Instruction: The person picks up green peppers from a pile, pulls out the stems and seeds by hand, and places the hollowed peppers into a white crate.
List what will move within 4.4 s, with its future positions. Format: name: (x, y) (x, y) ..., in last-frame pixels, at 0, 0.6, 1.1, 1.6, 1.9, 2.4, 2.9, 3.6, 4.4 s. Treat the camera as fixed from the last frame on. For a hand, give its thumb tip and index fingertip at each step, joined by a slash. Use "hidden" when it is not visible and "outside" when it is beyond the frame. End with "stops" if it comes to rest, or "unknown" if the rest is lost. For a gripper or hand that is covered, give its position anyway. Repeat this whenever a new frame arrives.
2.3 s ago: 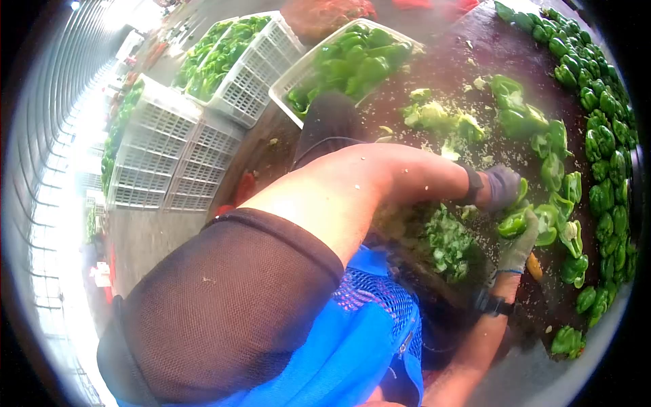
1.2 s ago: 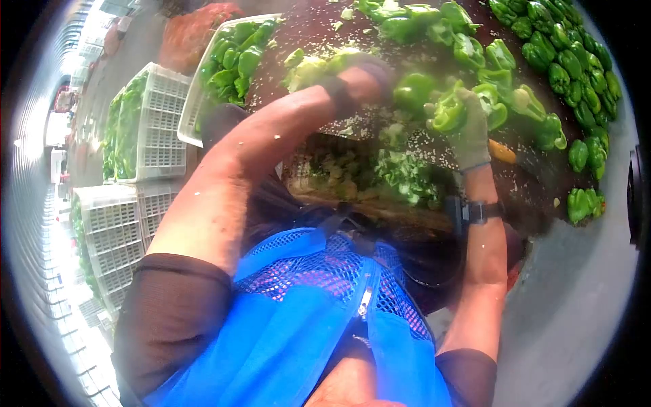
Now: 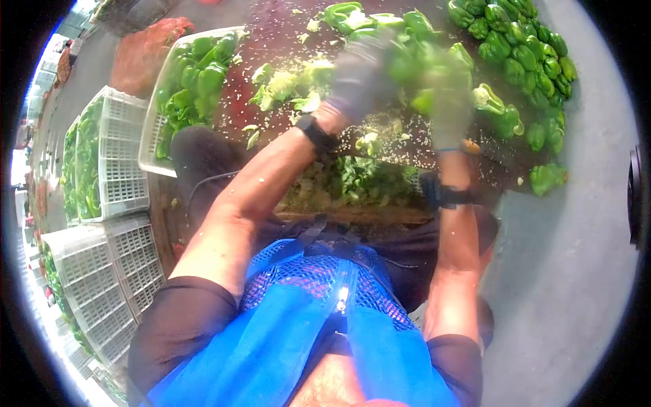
green pepper half: (404, 63) (359, 92) (355, 120) (358, 116) (358, 110) (369, 105) (359, 106) stops
green pepper half: (425, 101) (396, 126) (379, 136) (373, 134) (374, 134) (369, 133) (364, 131) stops
left hand: (401, 60)/(399, 32) (350, 93)/(366, 90) (344, 117)/(336, 75) (344, 101)/(350, 87) (343, 97)/(348, 78) (354, 110)/(355, 106) (348, 108)/(344, 97) (344, 117)/(345, 107) (349, 127)/(350, 118)
right hand: (422, 77)/(431, 56) (407, 99)/(388, 87) (384, 111)/(376, 100) (373, 106)/(366, 101) (372, 106)/(372, 99) (373, 105)/(374, 94) (363, 108)/(369, 96) stops

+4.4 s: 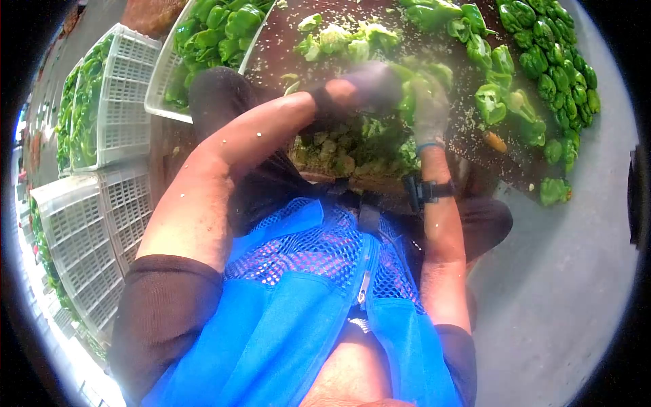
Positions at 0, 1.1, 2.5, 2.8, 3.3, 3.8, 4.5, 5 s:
green pepper half: (407, 77) (400, 80) (404, 71) (450, 83) (421, 76) (409, 106) (439, 116) (256, 60)
green pepper half: (409, 104) (467, 129) (544, 162) (479, 130) (516, 155) (550, 184) (492, 150) (474, 153)
left hand: (396, 97)/(396, 89) (446, 138)/(441, 135) (400, 58)/(411, 37) (442, 86)/(454, 50) (417, 82)/(414, 41) (395, 105)/(415, 80) (424, 100)/(439, 75) (223, 74)/(227, 36)
right hand: (414, 80)/(424, 73) (479, 121)/(477, 104) (566, 156)/(568, 131) (556, 138)/(563, 113) (540, 128)/(537, 116) (582, 183)/(571, 137) (514, 137)/(504, 116) (489, 137)/(475, 115)

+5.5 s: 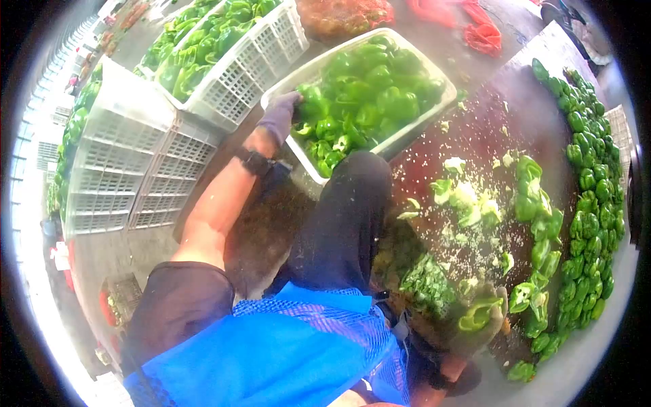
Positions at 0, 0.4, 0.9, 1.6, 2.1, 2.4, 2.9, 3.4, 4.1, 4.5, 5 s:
green pepper half: (479, 313) (475, 306) (479, 274) (480, 257) (469, 270) (473, 269) (455, 270) (433, 294) (426, 307) (434, 323) (433, 316)
left hand: (299, 94)/(305, 96) (339, 71)/(336, 69) (355, 82)/(358, 72) (449, 252)/(453, 238) (444, 286)/(460, 274) (453, 278)/(475, 263) (445, 277)/(449, 271) (433, 278)/(437, 272) (447, 293)/(447, 283) (407, 286)/(407, 277) (427, 325)/(473, 281)
right hand: (500, 309)/(502, 288) (497, 298)/(498, 278) (501, 263)/(498, 241) (507, 259)/(504, 228) (495, 264)/(483, 240) (494, 269)/(486, 250) (486, 286)/(498, 270) (447, 304)/(444, 285) (439, 321)/(424, 302) (441, 338)/(432, 315) (444, 329)/(434, 305)

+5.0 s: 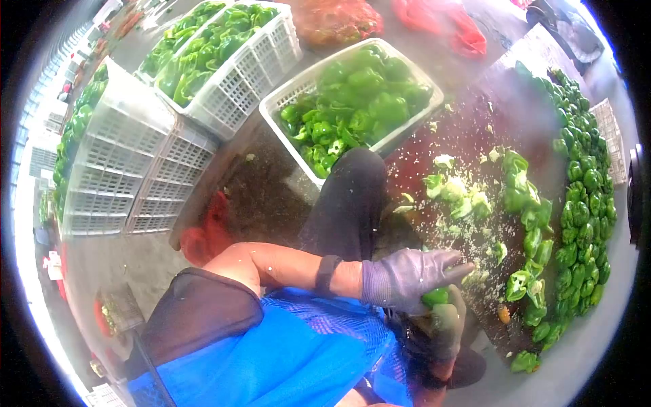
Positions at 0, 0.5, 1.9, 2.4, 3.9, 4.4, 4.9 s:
green pepper half: (435, 295) (412, 85) hidden hidden hidden hidden hidden
green pepper half: hidden hidden (512, 202) (516, 204) (502, 281) (502, 276) (502, 299)
left hand: (430, 306)/(470, 259) (417, 110)/(403, 75) (526, 188)/(516, 181) (530, 192)/(525, 184) (507, 289)/(502, 282) (504, 281)/(503, 271) (504, 294)/(505, 287)
right hand: (448, 305)/(435, 285) (487, 269)/(474, 252) (521, 287)/(517, 276) (522, 346)/(519, 341) (511, 279)/(517, 271) (518, 267)/(504, 257) (522, 297)/(500, 292)

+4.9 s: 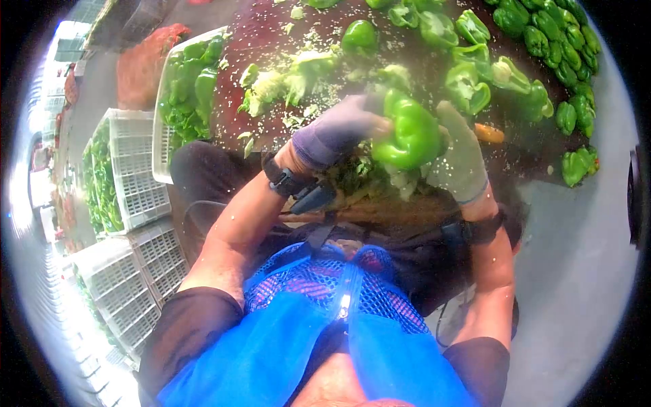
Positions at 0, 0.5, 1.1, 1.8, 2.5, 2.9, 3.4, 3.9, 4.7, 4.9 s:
green pepper half: (407, 132) (417, 127) (412, 119) (441, 111) (452, 117) (431, 98) (432, 98) (423, 94) (432, 83) (427, 86)
left hand: (389, 128)/(407, 113) (409, 128)/(407, 119) (404, 117)/(390, 115) (391, 22)/(404, 36) (451, 129)/(441, 113) (429, 109)/(418, 95) (428, 97)/(427, 91) (361, 79)/(361, 69) (413, 78)/(411, 51) (412, 84)/(409, 60)
right hand: (442, 104)/(390, 128) (427, 108)/(406, 110) (435, 94)/(421, 94) (466, 81)/(443, 70) (490, 85)/(455, 73) (441, 98)/(438, 72) (443, 101)/(426, 73) (448, 95)/(431, 79) (452, 92)/(442, 74) (439, 95)/(435, 75)

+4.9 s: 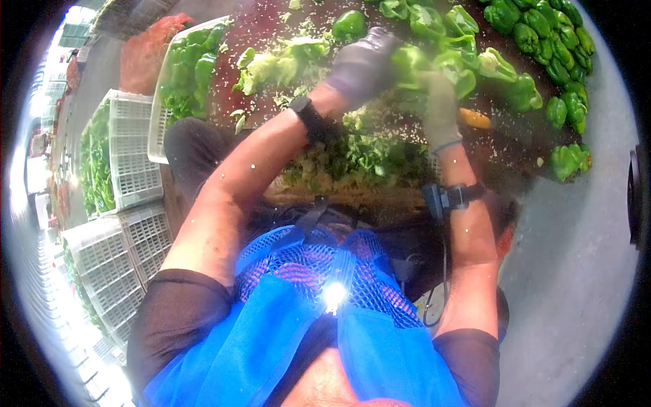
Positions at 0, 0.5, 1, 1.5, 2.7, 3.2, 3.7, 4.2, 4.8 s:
green pepper half: (410, 68) (406, 72) (403, 75) (411, 72) (283, 113) (299, 109) (145, 104) (164, 76) hidden
left hand: (396, 66)/(394, 44) (388, 56)/(386, 53) (334, 30)/(317, 36) (387, 83)/(393, 70) (290, 141)/(302, 127) (254, 146)/(256, 124) (149, 121)/(158, 103) (157, 75)/(163, 72) (171, 53)/(168, 54)
right hand: (421, 75)/(419, 59) (410, 76)/(416, 56) (423, 75)/(417, 63) (434, 67)/(414, 67) (307, 105)/(307, 82) (320, 85)/(323, 65) (344, 86)/(337, 79) (345, 110)/(348, 111) (346, 110)/(343, 113)

